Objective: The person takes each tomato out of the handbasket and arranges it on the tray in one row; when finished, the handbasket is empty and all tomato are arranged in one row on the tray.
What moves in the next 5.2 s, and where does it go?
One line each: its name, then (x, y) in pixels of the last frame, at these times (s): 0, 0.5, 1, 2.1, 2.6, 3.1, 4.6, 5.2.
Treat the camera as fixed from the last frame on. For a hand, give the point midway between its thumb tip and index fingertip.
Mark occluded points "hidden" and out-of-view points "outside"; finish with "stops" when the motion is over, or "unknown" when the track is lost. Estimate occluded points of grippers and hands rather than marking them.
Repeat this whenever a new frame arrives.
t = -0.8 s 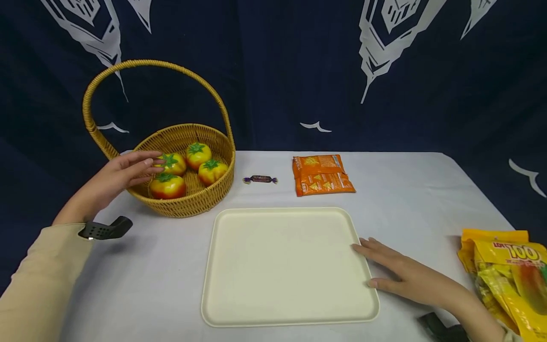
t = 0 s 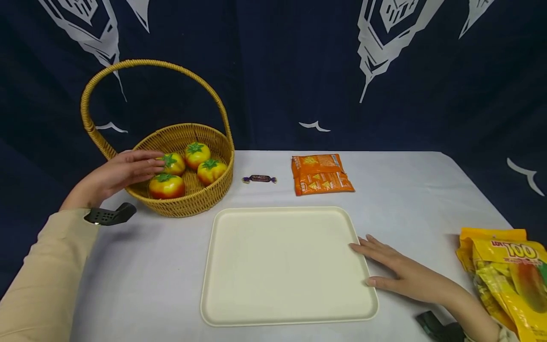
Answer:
yellow-red tomato: (167, 187) (172, 187) (180, 186) (208, 163) (322, 211) (338, 216) stops
left hand: (166, 160) (176, 174) (187, 180) (212, 161) (326, 207) (343, 212) (185, 139) (205, 152)

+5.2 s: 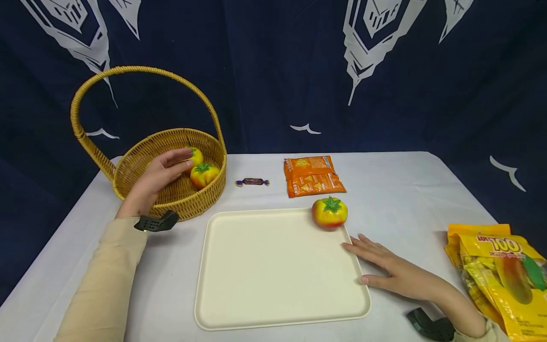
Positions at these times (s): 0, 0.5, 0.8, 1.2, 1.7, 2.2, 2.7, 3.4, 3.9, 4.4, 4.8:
yellow-red tomato: (204, 176) (205, 174) (203, 175) (201, 176) (211, 156) (285, 207) (296, 214) stops
left hand: (198, 156) (213, 173) (211, 174) (207, 172) (213, 155) (292, 205) (304, 214) (281, 195) (171, 139) (154, 145) (163, 152)

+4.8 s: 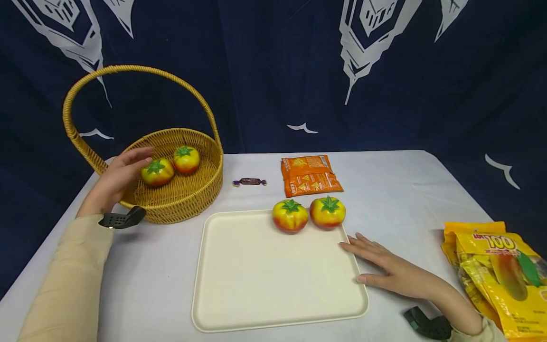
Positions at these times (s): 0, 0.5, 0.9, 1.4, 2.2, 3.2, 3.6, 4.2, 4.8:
yellow-red tomato: (157, 172) (163, 177) (168, 181) (168, 174) (250, 209) (258, 217) stops
left hand: (159, 152) (172, 167) (177, 171) (176, 164) (261, 208) (269, 216) (226, 157) (173, 125) (192, 143)

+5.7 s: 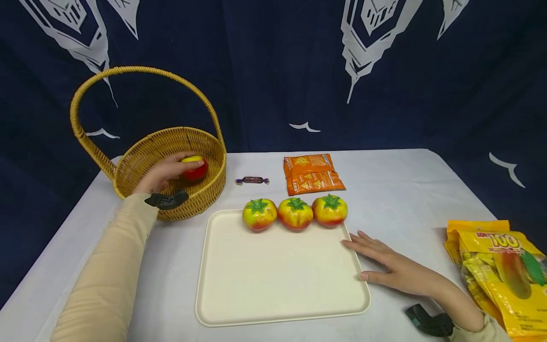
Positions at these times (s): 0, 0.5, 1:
yellow-red tomato: (194, 168) (201, 166) (222, 217)
left hand: (206, 158) (212, 156) (240, 216)

